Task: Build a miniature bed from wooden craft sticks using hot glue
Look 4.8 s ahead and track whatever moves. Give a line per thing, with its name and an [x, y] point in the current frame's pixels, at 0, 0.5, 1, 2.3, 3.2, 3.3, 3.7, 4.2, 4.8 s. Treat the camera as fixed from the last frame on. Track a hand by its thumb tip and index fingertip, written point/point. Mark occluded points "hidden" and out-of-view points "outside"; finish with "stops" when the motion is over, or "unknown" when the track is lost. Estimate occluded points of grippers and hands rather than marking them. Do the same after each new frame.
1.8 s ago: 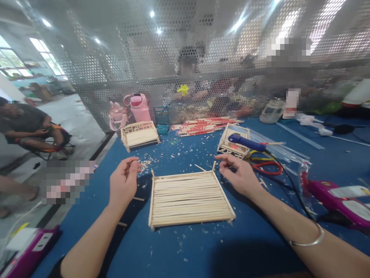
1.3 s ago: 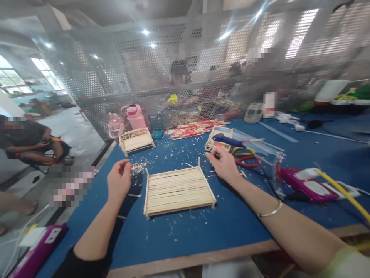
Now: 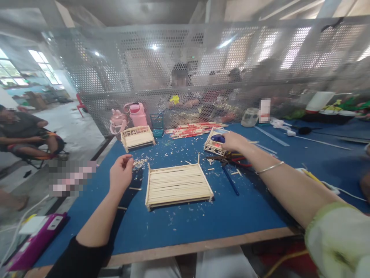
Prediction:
blue hot glue gun: [225, 140] [234, 139] [230, 164] [231, 160] [222, 139] [226, 140] stops
short wooden post: [198, 158] [198, 158] [198, 158] [198, 158] [198, 158] [198, 158] [198, 158] [205, 165] [202, 170]
left hand: [133, 159]/[132, 157] [136, 161]/[135, 159] [138, 162]/[138, 159] [138, 162]/[138, 160] [139, 159]/[137, 157] [137, 160]/[135, 157] [149, 203]/[139, 192] [148, 191]/[143, 184] [148, 168]/[146, 160]
right hand: [221, 148]/[220, 143] [228, 146]/[230, 151] [228, 170]/[227, 174] [229, 165]/[227, 156] [219, 142]/[215, 139] [217, 158]/[213, 161] [215, 196]/[209, 203] [212, 210]/[207, 214] [189, 219]/[182, 215]

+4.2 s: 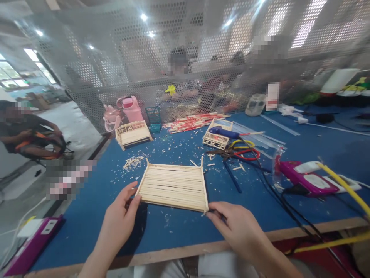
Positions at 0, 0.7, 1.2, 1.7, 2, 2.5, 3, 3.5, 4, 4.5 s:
wooden craft-stick bed frame: [173, 186] [170, 177] [168, 169] [169, 171] [168, 169] [168, 170] [169, 164] stops
short wooden post: [202, 161] [200, 167] [198, 170] [197, 169] [195, 170] [196, 171] [193, 171] stops
short thin wooden stick: [193, 163] [193, 163] [193, 163] [199, 172] [202, 177] [201, 178] [202, 179] [202, 179] [203, 179] [204, 176]
left hand: [140, 193]/[137, 184] [142, 168]/[141, 159] [144, 157]/[140, 150] [168, 203]/[158, 189] [166, 198]/[163, 192] [164, 199]/[158, 190] [189, 168]/[191, 164] [193, 172]/[194, 171] [194, 171]/[195, 168] [194, 171]/[194, 167]
right hand: [210, 210]/[206, 215] [185, 222]/[179, 216] [168, 221]/[165, 203] [208, 175]/[196, 173] [206, 175]/[206, 179] [199, 171]/[193, 172] [193, 172]/[191, 176] [196, 171]/[192, 173] [209, 175]/[207, 179] [211, 173]/[210, 177]

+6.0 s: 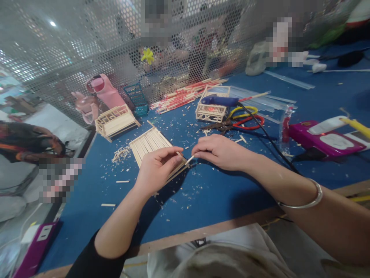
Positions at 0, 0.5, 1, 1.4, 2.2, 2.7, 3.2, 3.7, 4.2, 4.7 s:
blue hot glue gun: [221, 101] [221, 101] [221, 101] [221, 101] [218, 100] [245, 117] [222, 161] stops
short thin wooden stick: [190, 160] [191, 154] [205, 154] stops
left hand: [183, 157]/[185, 151] [183, 156]/[184, 151] [182, 159]/[182, 144] [168, 154]/[168, 141] [168, 155]/[169, 141] [181, 156]/[183, 153] [177, 155]/[179, 153] [177, 156]/[180, 153] [177, 159]/[176, 159] [174, 158]/[175, 158]
right hand: [194, 154]/[192, 158] [195, 148]/[196, 155] [207, 146]/[200, 139] [219, 148]/[204, 132] [207, 107]/[209, 104] [234, 135]/[224, 138] [227, 163]/[221, 174] [226, 163]/[226, 176] stops

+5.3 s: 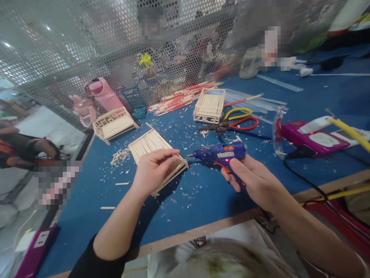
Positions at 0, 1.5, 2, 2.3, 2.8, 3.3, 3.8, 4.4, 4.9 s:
blue hot glue gun: [223, 155] [216, 108] stops
left hand: [176, 157]/[180, 154] [182, 161]/[172, 133] [138, 153]/[138, 145] [163, 171]/[165, 160] [163, 171]/[165, 162] [163, 171]/[165, 162] [159, 168]/[160, 160] [138, 156]/[144, 147] [140, 156]/[138, 148]
right hand: [226, 158]/[226, 171] [176, 162]/[172, 161] [181, 163]/[175, 153] [181, 158]/[178, 154] [181, 160]/[178, 156] [182, 160]/[177, 158] [196, 156]/[174, 150] [193, 141]/[182, 132] [191, 138]/[184, 139]

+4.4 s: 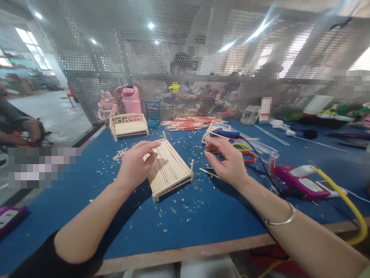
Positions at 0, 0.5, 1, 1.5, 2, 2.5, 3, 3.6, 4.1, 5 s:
left hand: [155, 151]/[161, 146] [154, 153]/[153, 146] [170, 143]/[175, 140] [165, 145]/[170, 143] [170, 152]/[174, 152] [158, 141]/[164, 139] [159, 143]/[165, 141] [160, 144]/[166, 142] [160, 144]/[166, 142] [159, 146]/[164, 145]
right hand: [208, 152]/[202, 141] [206, 149]/[199, 149] [210, 157]/[194, 155] [206, 159]/[190, 157] [207, 154]/[200, 152] [194, 166]/[190, 165] [193, 166]/[191, 169] [193, 166]/[192, 170] [193, 166]/[192, 170] [206, 170]/[208, 172]

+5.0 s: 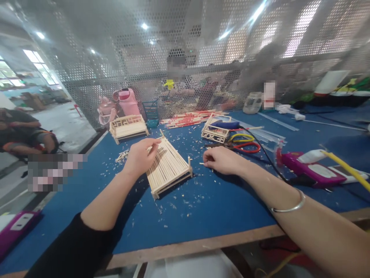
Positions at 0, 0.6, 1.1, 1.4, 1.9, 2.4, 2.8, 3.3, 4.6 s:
short thin wooden stick: [203, 164] [191, 162] hidden hidden hidden hidden hidden hidden hidden
left hand: [156, 146]/[161, 144] [160, 149]/[164, 148] [162, 150]/[165, 149] [162, 150]/[166, 150] [168, 151]/[172, 148] [177, 157]/[187, 154] [175, 157]/[189, 155] [176, 157]/[190, 157] [172, 158]/[190, 157]
right hand: [206, 165]/[208, 167] [189, 164]/[188, 166] [189, 163]/[190, 167] stops

